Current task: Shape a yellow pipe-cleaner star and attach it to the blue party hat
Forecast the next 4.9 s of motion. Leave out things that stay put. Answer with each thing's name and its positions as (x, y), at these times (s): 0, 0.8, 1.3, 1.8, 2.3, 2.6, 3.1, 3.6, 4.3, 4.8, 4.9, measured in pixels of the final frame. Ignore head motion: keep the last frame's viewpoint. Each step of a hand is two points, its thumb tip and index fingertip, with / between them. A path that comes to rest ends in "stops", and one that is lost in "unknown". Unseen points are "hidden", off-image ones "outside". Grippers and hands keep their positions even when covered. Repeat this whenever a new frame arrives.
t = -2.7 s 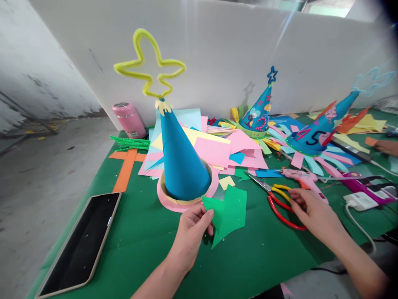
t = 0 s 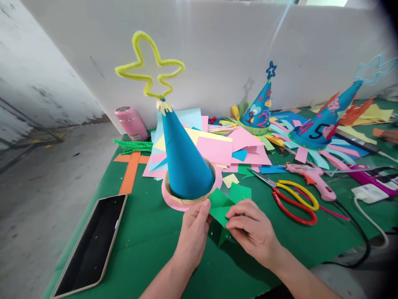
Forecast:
left hand: (210, 201)/(219, 212) (229, 217)/(234, 210) (228, 217)/(231, 220) (225, 214)/(230, 216) (220, 206)/(224, 207) (223, 209)/(225, 217) (225, 210)/(227, 216) (225, 213)/(225, 218) (212, 203)/(214, 204) (210, 203)/(211, 214) (211, 203)/(214, 215)
right hand: (232, 225)/(227, 231) (235, 201)/(245, 216) (233, 199)/(246, 215) (234, 202)/(246, 217) (234, 210)/(239, 225) (291, 195)/(290, 187) (294, 196)/(293, 190) (293, 194)/(291, 191) (292, 194)/(292, 193) (259, 215)/(255, 203) (239, 222)/(234, 212)

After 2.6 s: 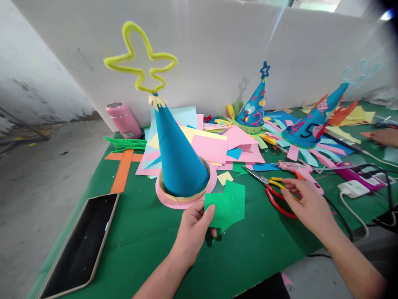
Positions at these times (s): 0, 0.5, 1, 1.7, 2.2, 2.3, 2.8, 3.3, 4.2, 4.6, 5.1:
left hand: (217, 205)/(219, 213) (219, 207)/(221, 212) (220, 209)/(219, 214) (207, 199)/(208, 200) (204, 200)/(205, 210) (205, 200)/(208, 212) (208, 203)/(217, 208) (216, 208)/(221, 217) (216, 208)/(218, 216) (214, 211)/(218, 218) (214, 211)/(218, 216)
right hand: (283, 191)/(282, 184) (286, 192)/(285, 187) (285, 190)/(284, 187) (284, 190)/(285, 189) (252, 211)/(249, 199) (233, 218)/(228, 208) (228, 209)/(225, 208) (224, 198)/(229, 198) (221, 209)/(230, 219) (226, 211)/(227, 224) (228, 214)/(230, 220)

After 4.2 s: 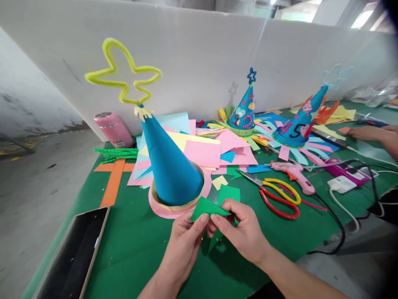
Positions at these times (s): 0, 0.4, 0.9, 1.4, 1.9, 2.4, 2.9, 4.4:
green paper piece: (216, 209) (218, 209) (218, 210) (222, 210) (214, 209) (211, 207) (216, 206) (224, 215)
left hand: (209, 217)/(212, 225) (208, 219)/(211, 227) (207, 220)/(211, 225) (211, 226)/(210, 219) (212, 218)/(213, 219) (207, 214)/(206, 222) (191, 204)/(195, 213) (216, 220)/(214, 231)
right hand: (214, 217)/(223, 227) (219, 219)/(220, 233) (221, 222)/(223, 228) (227, 227)/(219, 221) (219, 217)/(215, 227) (212, 214)/(215, 227) (221, 217)/(227, 232) (274, 193)/(273, 184)

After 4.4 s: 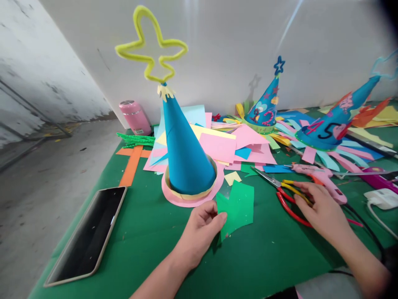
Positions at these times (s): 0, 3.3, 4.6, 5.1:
green paper piece: (237, 208) (231, 213) stops
left hand: (228, 212)/(225, 223) (215, 199)/(211, 212) (224, 207)/(218, 219) (228, 212)/(220, 224)

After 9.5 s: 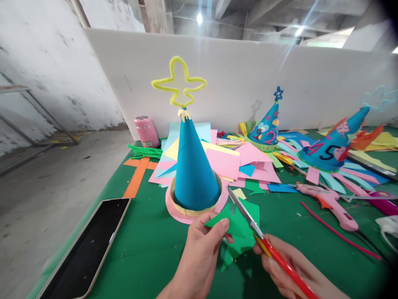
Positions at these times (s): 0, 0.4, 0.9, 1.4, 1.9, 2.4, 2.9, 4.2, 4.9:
green paper piece: (236, 227) (245, 226) (237, 229) (237, 228) (237, 227) (242, 227) (241, 228) (242, 224) (240, 227)
red and yellow scissors: hidden (272, 226) (251, 211) (249, 211) (260, 237) (258, 236) (259, 235) (279, 227) (263, 240)
left hand: (228, 218)/(227, 217) (233, 222)/(232, 222) (235, 222)/(233, 227) (236, 224)/(232, 228) (226, 213)/(221, 213) (231, 215)/(226, 213) (227, 216)/(225, 213) (231, 219)/(230, 220) (229, 217)/(227, 217)

